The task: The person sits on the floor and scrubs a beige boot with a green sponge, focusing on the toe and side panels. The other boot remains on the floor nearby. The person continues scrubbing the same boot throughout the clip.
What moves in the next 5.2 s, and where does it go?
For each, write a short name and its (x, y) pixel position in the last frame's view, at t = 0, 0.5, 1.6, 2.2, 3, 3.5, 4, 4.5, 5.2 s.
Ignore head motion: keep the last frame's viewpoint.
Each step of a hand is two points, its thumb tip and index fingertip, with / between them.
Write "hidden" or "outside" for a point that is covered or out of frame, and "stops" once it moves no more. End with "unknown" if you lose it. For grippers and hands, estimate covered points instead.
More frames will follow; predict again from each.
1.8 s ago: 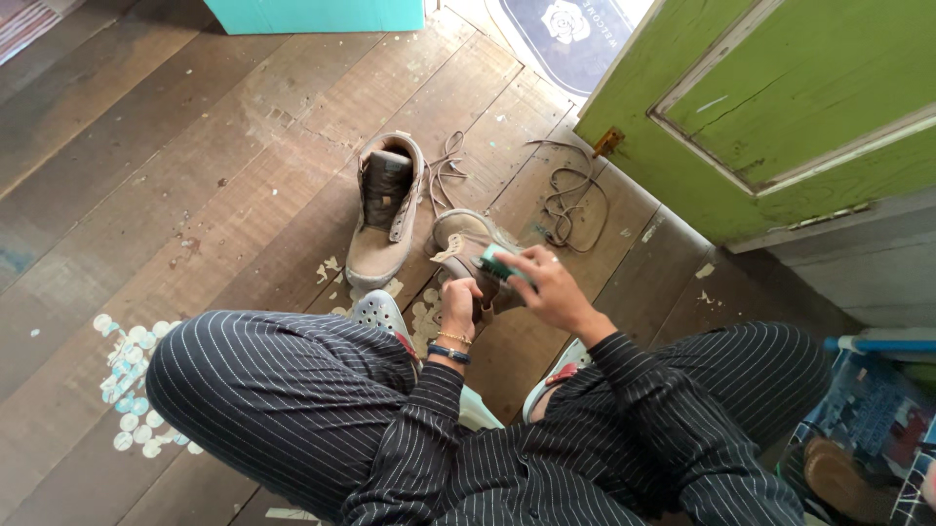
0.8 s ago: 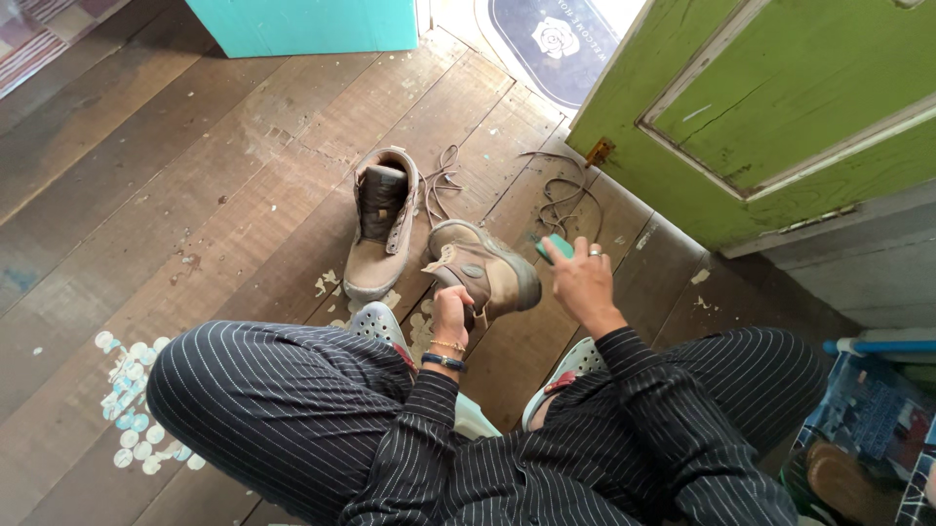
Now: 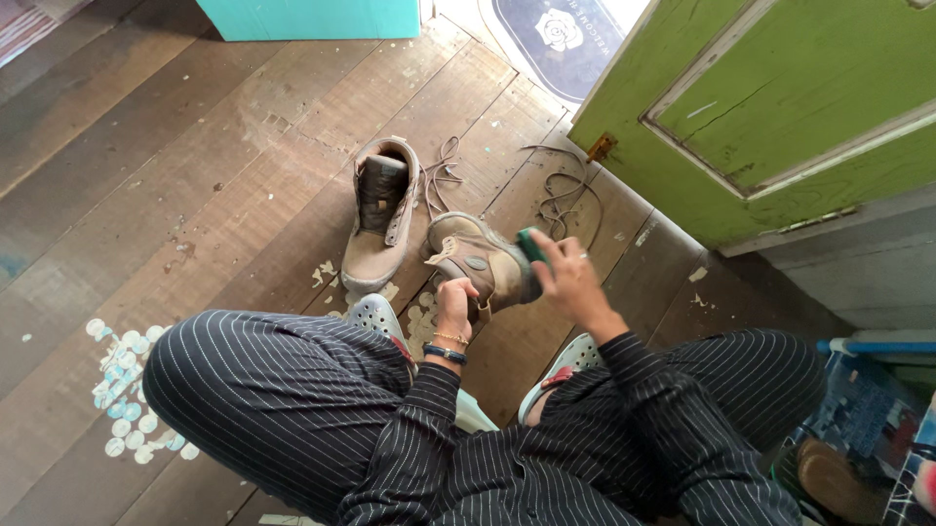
beige boot: (481, 262) (479, 257) (506, 266) (505, 268) (498, 293) (504, 301) (500, 310) stops
green scrub brush: (532, 247) (543, 245) (491, 273) (598, 242) (502, 251) (498, 250) (484, 268) stops
left hand: (470, 289)/(465, 295) (468, 287)/(464, 295) (462, 268)/(453, 259) (563, 324)/(553, 316) (484, 293)/(480, 278) (486, 294)/(475, 260) (485, 294)/(477, 274) (485, 298)/(478, 271) (483, 301)/(477, 281)
right hand: (535, 264)/(532, 229) (542, 270)/(527, 237) (494, 292)/(490, 254) (592, 249)/(611, 215) (508, 272)/(488, 229) (520, 264)/(485, 238) (504, 282)/(467, 259) (505, 293)/(469, 265) (504, 293)/(469, 268)

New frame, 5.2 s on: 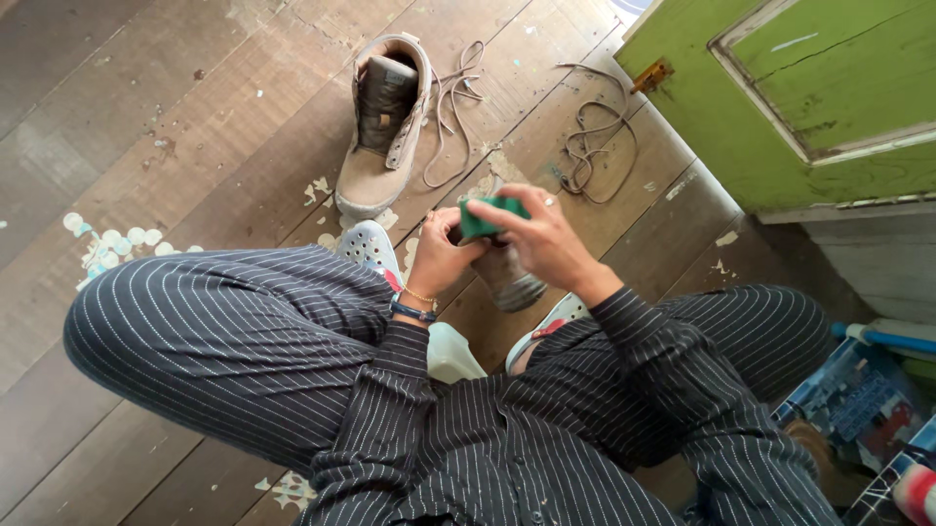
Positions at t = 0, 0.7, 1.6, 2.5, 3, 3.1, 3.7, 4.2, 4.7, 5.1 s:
beige boot: (505, 263) (501, 268) (506, 255) (500, 265) (500, 256) (496, 265) (498, 263) (504, 251) (512, 243) (510, 259)
green scrub brush: (491, 216) (497, 215) (543, 175) (495, 219) (508, 188) (489, 221) (498, 207) (530, 175) (543, 177) (490, 220)
left hand: (485, 245)/(481, 222) (489, 245)/(489, 226) (487, 237)/(481, 212) (476, 228)/(477, 209) (482, 233)/(481, 213) (482, 231)/(478, 221) (484, 238)/(482, 218) (482, 228)/(474, 205) (499, 244)/(474, 199) (489, 239)/(478, 193)
right hand: (510, 240)/(474, 209) (513, 235)/(479, 206) (550, 201)/(524, 156) (510, 239)/(477, 211) (521, 213)/(497, 175) (508, 231)/(474, 213) (514, 225)/(484, 197) (536, 197)/(517, 154) (546, 194)/(518, 164) (513, 237)/(471, 222)

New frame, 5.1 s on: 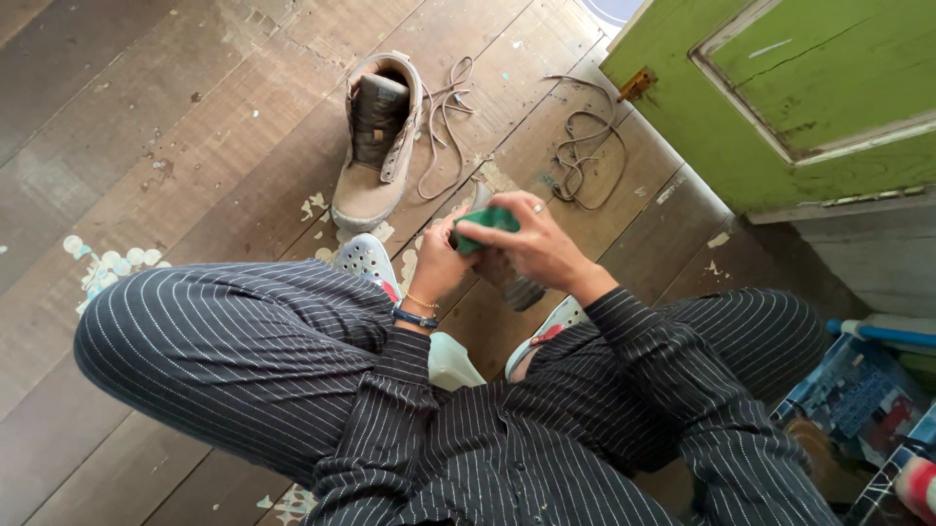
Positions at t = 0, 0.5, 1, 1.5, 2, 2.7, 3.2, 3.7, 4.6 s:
green scrub brush: (484, 228) (489, 219) (521, 176) (497, 209) (481, 230) (489, 223) (498, 211) (514, 188) (504, 198)
left hand: (485, 247)/(473, 202) (489, 248)/(480, 214) (487, 249)/(465, 206) (490, 256)/(479, 213) (488, 257)/(475, 227) (487, 259)/(479, 226) (486, 261)/(476, 215) (482, 263)/(474, 218) (483, 255)/(473, 208)
right hand: (508, 244)/(465, 231) (505, 239)/(473, 212) (525, 201)/(494, 168) (525, 220)/(479, 202) (502, 246)/(462, 233) (508, 234)/(466, 223) (510, 231)/(480, 200) (530, 209)/(496, 174) (519, 222)/(490, 185)

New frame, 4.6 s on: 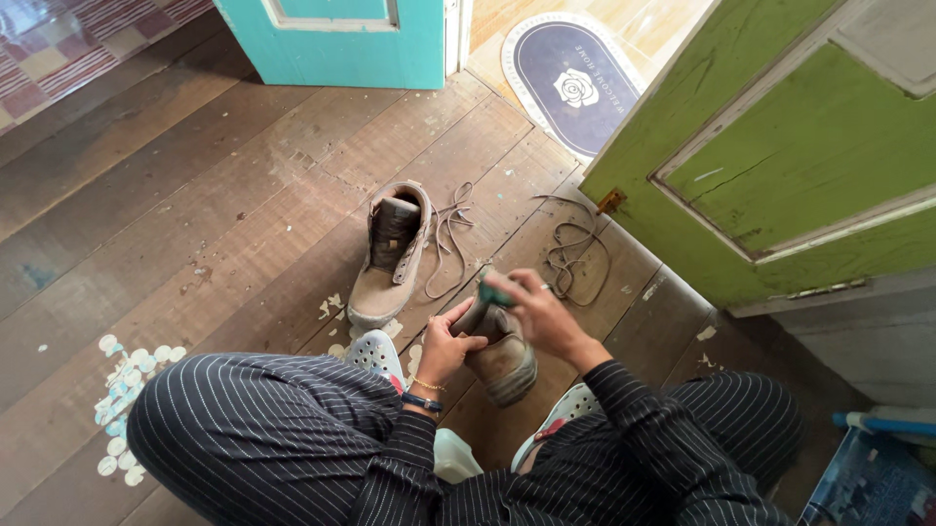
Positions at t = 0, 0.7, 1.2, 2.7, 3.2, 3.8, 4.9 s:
green scrub brush: (500, 291) (501, 286) (518, 280) (505, 286) (514, 291) (494, 289) (477, 312)
left hand: (484, 343)/(475, 299) (482, 344)/(474, 302) (483, 349)/(480, 306) (475, 333)/(463, 308) (468, 345)/(477, 317) (465, 343)/(471, 312) (478, 327)/(465, 291)
right hand: (514, 312)/(487, 280) (511, 306)/(486, 275) (533, 299)/(497, 266) (516, 309)/(499, 269) (523, 304)/(495, 273) (510, 308)/(479, 279) (493, 334)/(464, 304)

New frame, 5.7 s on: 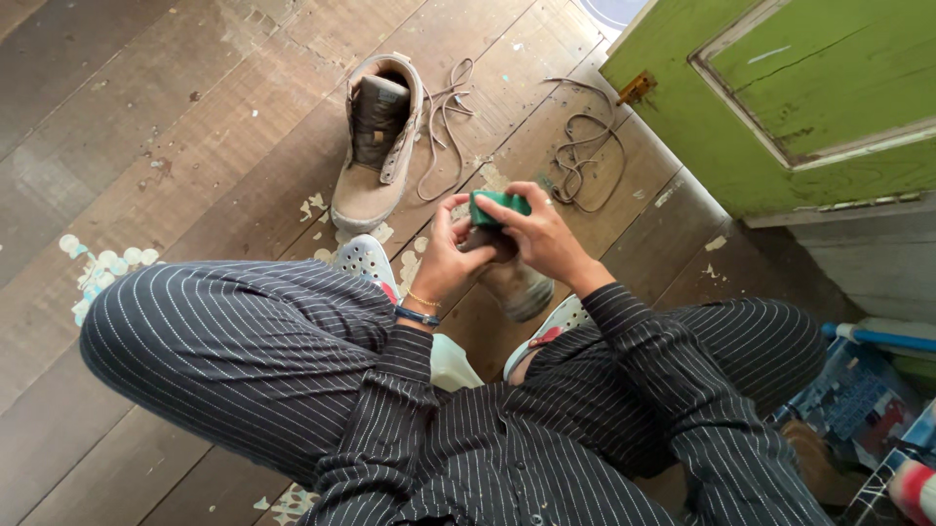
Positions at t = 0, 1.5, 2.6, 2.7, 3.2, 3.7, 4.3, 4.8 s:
beige boot: (507, 272) (511, 261) (505, 272) (504, 270) (502, 264) (505, 252) (505, 253) (504, 266)
green scrub brush: (499, 209) (506, 201) (488, 234) (488, 231) (497, 216) (538, 186) (536, 183) (504, 213)
left hand: (491, 252)/(468, 200) (472, 227)/(450, 194) (462, 231)/(444, 193) stops
right hand: (512, 231)/(479, 201) (519, 222)/(485, 192) (506, 242)/(470, 230) (510, 246)/(469, 236) (516, 230)/(481, 210) (548, 209)/(518, 171) (536, 206)/(514, 171) (516, 230)/(484, 204)

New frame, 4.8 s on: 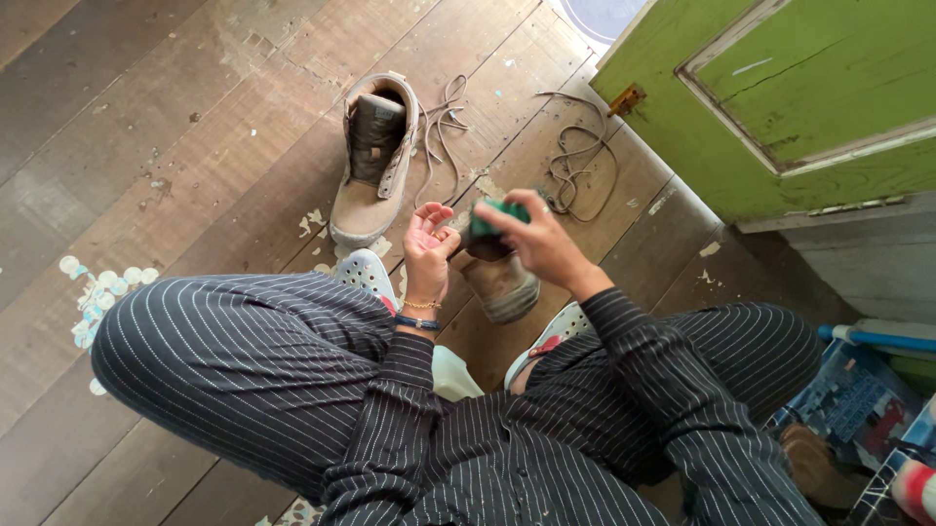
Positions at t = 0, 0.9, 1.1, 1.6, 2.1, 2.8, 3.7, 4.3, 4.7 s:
green scrub brush: (499, 219) (522, 199) (508, 200) (522, 199) (486, 227) (489, 219) (514, 206) (495, 207) (486, 234)
left hand: (459, 236)/(440, 206) (459, 239)/(447, 215) (459, 240)/(447, 217) (457, 240)/(441, 224) (454, 238)/(434, 228) (446, 234)/(429, 239) stops
right hand: (512, 236)/(479, 211) (531, 221)/(504, 179) (523, 225)/(501, 182) (529, 221)/(503, 179) (499, 251)/(469, 219) (498, 241)/(469, 212) (520, 226)/(497, 190) (506, 230)/(480, 193) (506, 252)/(472, 227)

